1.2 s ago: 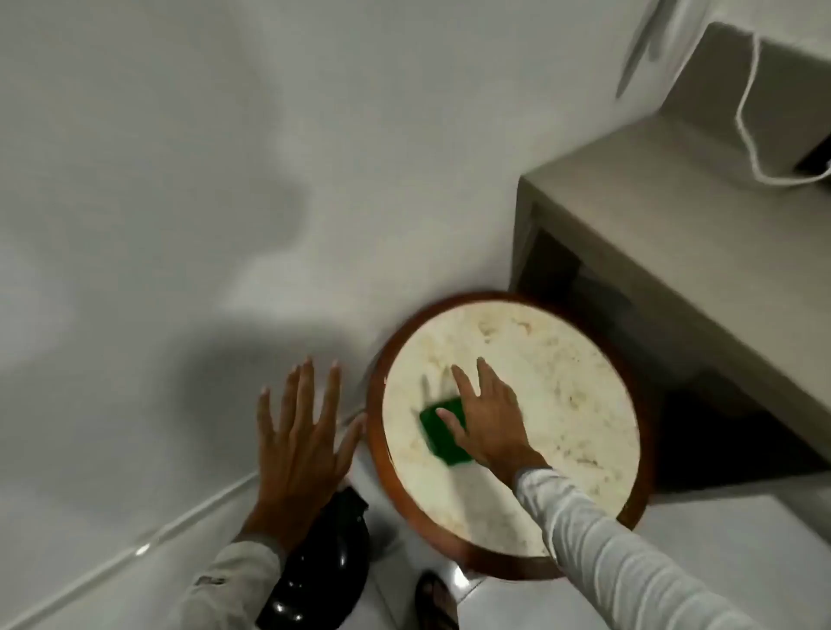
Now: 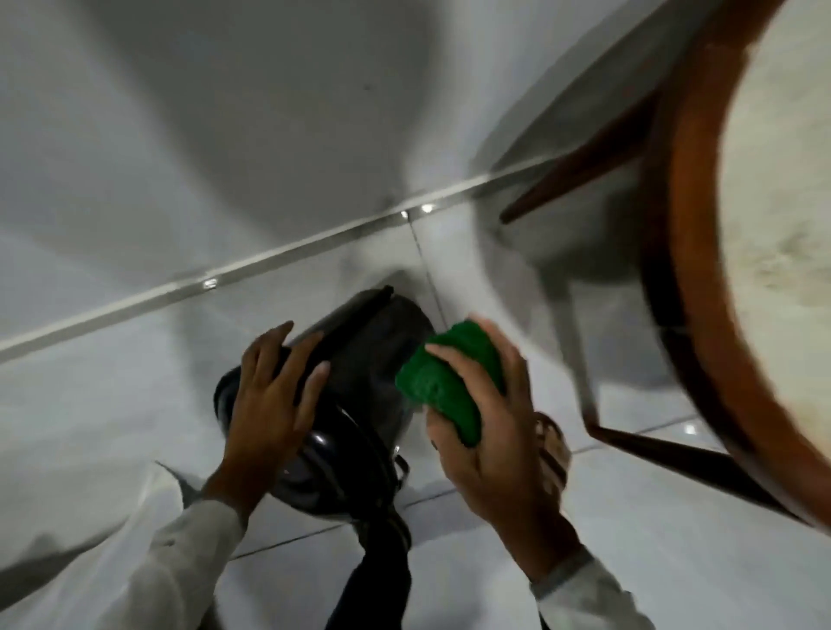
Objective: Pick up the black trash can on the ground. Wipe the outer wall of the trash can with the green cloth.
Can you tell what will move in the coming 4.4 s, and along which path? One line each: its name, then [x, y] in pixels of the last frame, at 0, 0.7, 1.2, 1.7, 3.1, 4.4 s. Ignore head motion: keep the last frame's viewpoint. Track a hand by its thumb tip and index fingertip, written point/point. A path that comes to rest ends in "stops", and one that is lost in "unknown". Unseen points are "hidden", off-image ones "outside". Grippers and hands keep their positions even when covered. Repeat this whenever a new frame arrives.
green cloth: [451, 378] [317, 336] [321, 372] [357, 363] [464, 446] [395, 442]
black trash can: [335, 405] [298, 402] [304, 400] [310, 393] [378, 488] [402, 487]
left hand: [324, 366]/[314, 341] [217, 381]/[209, 343] [224, 370]/[200, 333] [221, 370]/[216, 341] [308, 433]/[299, 397] [337, 423]/[319, 380]
right hand: [428, 406]/[426, 342] [293, 343]/[298, 324] [302, 371]/[300, 348] [342, 374]/[344, 344] [451, 430]/[457, 422] [378, 453]/[365, 426]

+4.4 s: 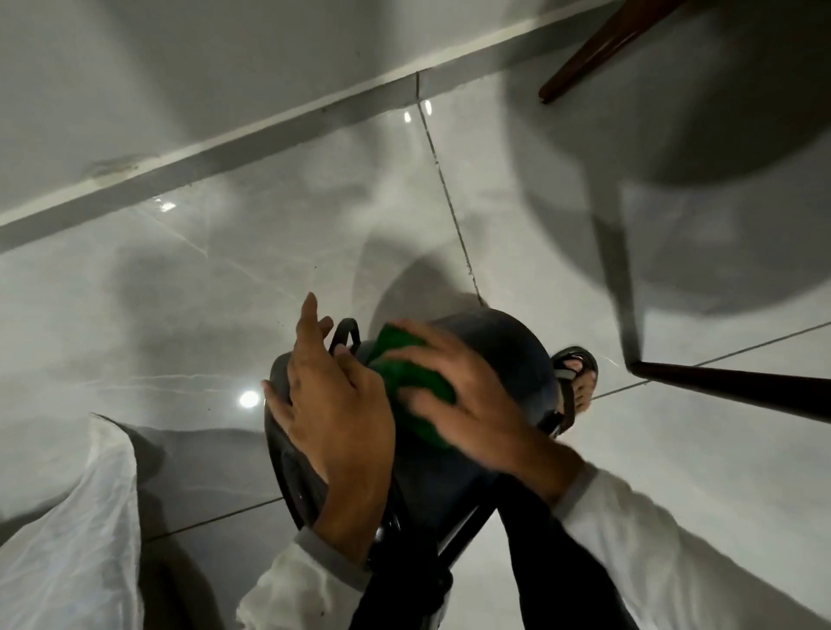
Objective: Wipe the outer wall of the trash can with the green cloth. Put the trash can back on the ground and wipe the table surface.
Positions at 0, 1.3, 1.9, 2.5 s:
green cloth: [413, 383] [527, 410] [518, 350] [541, 207]
black trash can: [422, 442] [423, 429] [431, 434] [405, 371]
left hand: [331, 355]/[300, 293] [343, 335]/[365, 313] [362, 340]/[373, 334] [345, 182]/[338, 226]
right hand: [393, 398]/[372, 360] [517, 408]/[511, 364] [494, 360]/[493, 331] [534, 179]/[522, 167]

